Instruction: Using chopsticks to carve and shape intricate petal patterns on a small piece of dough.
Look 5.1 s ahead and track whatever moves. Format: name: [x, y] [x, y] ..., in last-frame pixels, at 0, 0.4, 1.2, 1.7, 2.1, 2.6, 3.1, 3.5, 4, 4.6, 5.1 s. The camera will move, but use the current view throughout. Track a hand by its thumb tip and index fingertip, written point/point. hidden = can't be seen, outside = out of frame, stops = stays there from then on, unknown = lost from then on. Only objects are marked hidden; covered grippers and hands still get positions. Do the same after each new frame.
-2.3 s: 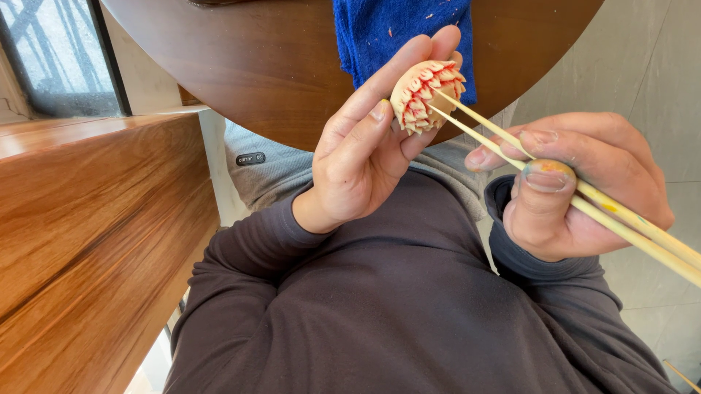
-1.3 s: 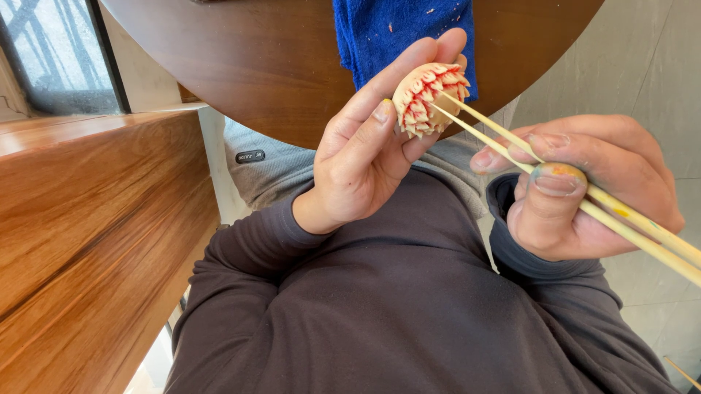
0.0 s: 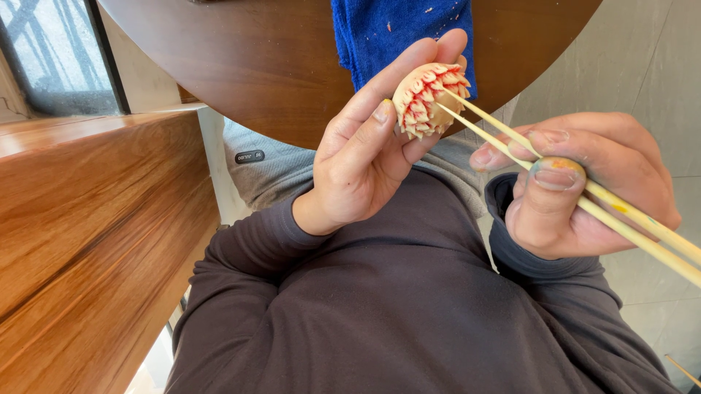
cream and red dough flower: [430, 100] [411, 84] [404, 74] [381, 71] [384, 70] [398, 75] [402, 88] [404, 89] [407, 92] [411, 95] [415, 100]
pair of pointed bamboo chopsticks: [575, 188] [592, 149] [595, 129] [651, 10] [615, 58] [567, 120] [559, 126] [555, 125] [556, 132] [561, 144] [563, 146]
left hand: [392, 113]/[429, 47] [376, 100]/[402, 33] [368, 92]/[394, 20] [347, 90]/[365, 13] [359, 97]/[367, 23] [369, 96]/[392, 18] [373, 111]/[398, 28] [376, 112]/[398, 29] [376, 114]/[402, 32] [377, 118]/[407, 37] [382, 119]/[413, 42]
right hand: [559, 159]/[544, 137] [651, 147]/[602, 132] [612, 110]/[589, 100] outside/[523, 11] unknown

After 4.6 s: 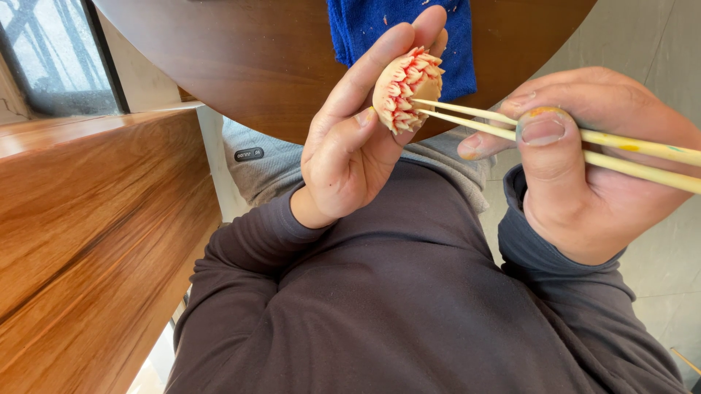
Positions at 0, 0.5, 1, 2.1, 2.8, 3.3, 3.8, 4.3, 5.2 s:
cream and red dough flower: [407, 91] [412, 96] [415, 99] [421, 103] [423, 103] [428, 104] [427, 104] [429, 105] [416, 97]
pair of pointed bamboo chopsticks: [561, 139] [562, 141] [564, 141] [566, 140] [567, 148] [570, 147] [568, 157] [568, 161] [593, 129]
left hand: [373, 114]/[403, 31] [378, 116]/[409, 36] [381, 119]/[414, 39] [387, 120]/[423, 44] [388, 120]/[426, 43] [391, 119]/[434, 45] [394, 116]/[432, 44] [393, 118]/[433, 46] [383, 110]/[419, 37]
right hand: [540, 103]/[514, 112] [544, 99]/[519, 110] [550, 95]/[513, 121] [556, 113]/[523, 120] [581, 130]/[537, 129] [592, 135]/[541, 129] [554, 148]/[510, 126] [560, 138]/[524, 135] [661, 120]/[594, 114]

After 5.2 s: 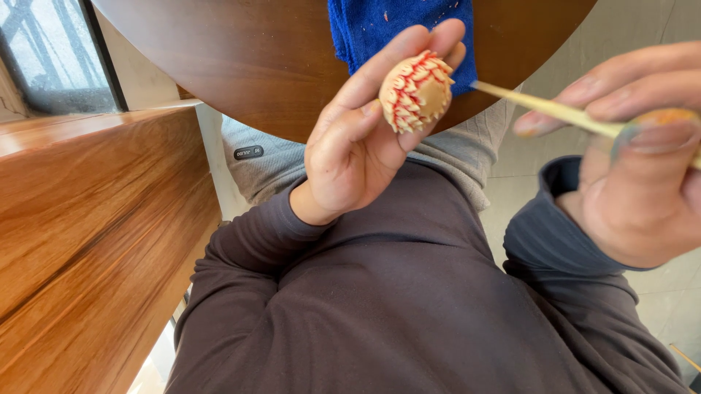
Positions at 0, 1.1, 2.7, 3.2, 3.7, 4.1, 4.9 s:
cream and red dough flower: [416, 93] [428, 106] [479, 210] [385, 84] [385, 85] [388, 84] [396, 90]
pair of pointed bamboo chopsticks: [597, 125] [630, 59] [572, 32] [565, 65] [558, 99] [552, 127] [529, 149]
left hand: [383, 106]/[419, 32] [396, 114]/[436, 47] [446, 195]/[518, 98] [357, 91]/[391, 30] [350, 98]/[392, 26] [351, 75]/[395, 18] [357, 84]/[405, 25]
right hand: [668, 115]/[598, 109] [526, 34]/[517, 53] outside/[455, 30] unknown

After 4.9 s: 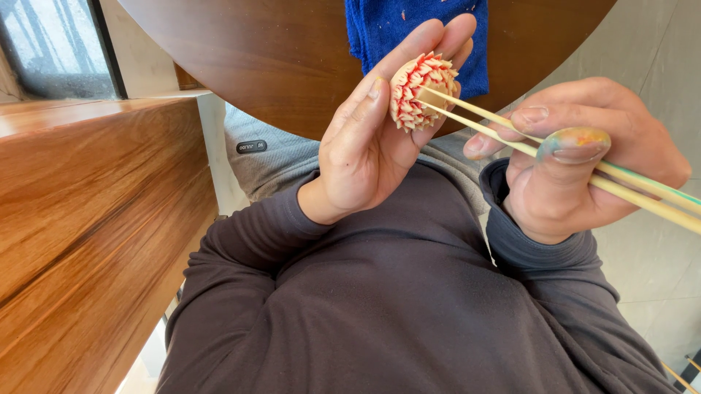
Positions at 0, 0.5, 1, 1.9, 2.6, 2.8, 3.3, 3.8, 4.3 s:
cream and red dough flower: [423, 92] [426, 98] [428, 101] [432, 104] [432, 105] [432, 104] [400, 87] [391, 73] [458, 133]
pair of pointed bamboo chopsticks: [565, 156] [569, 163] [572, 169] [577, 172] [576, 170] [577, 171] [611, 118] [611, 98] [552, 104]
left hand: [386, 83]/[434, 27] [387, 95]/[435, 32] [393, 97]/[441, 38] [397, 100]/[444, 41] [395, 101]/[442, 42] [394, 99]/[442, 40] [364, 77]/[410, 26] [351, 63]/[400, 23] [415, 110]/[478, 59]
right hand: [584, 143]/[535, 120] [584, 149]/[541, 133] [606, 157]/[551, 134] [611, 156]/[549, 133] [600, 150]/[546, 133] [597, 149]/[545, 134] [688, 89]/[611, 102] [546, 57]/[539, 77] [483, 103]/[455, 96]

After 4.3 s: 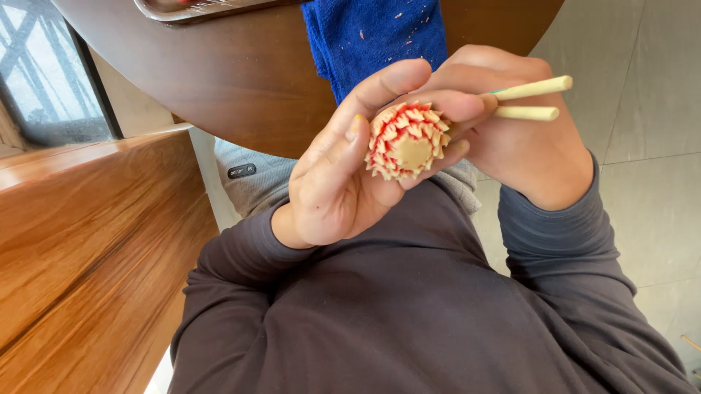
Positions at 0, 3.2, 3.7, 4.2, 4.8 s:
cream and red dough flower: [407, 141] [457, 21] [331, 47] [331, 52] [380, 67]
pair of pointed bamboo chopsticks: [498, 103] hidden hidden hidden [508, 93]
left hand: [361, 125]/[419, 71] outside [294, 40]/outside [290, 36]/outside [336, 59]/outside

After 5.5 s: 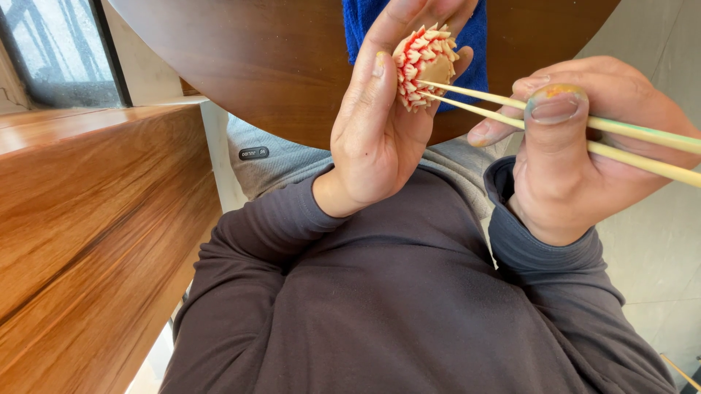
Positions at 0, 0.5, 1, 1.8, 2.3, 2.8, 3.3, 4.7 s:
cream and red dough flower: [424, 69] [425, 70] [427, 74] [433, 80] [437, 82] [440, 83] [445, 84] [451, 88]
pair of pointed bamboo chopsticks: [564, 127] [565, 132] [566, 135] [573, 142] [576, 147] [577, 148] [583, 151] [595, 160]
left hand: [385, 59]/outside [384, 62]/outside [385, 67]/outside [391, 72]/[432, 2] [392, 74]/[433, 3] [398, 73]/[437, 1] [404, 73]/[444, 2] [410, 74]/[452, 9]
right hand: [554, 79]/[520, 101] [548, 87]/[529, 97] [547, 86]/[526, 100] [552, 96]/[534, 107] [553, 95]/[531, 116] [547, 94]/[525, 124] [552, 126]/[524, 123] [594, 114]/[538, 114]

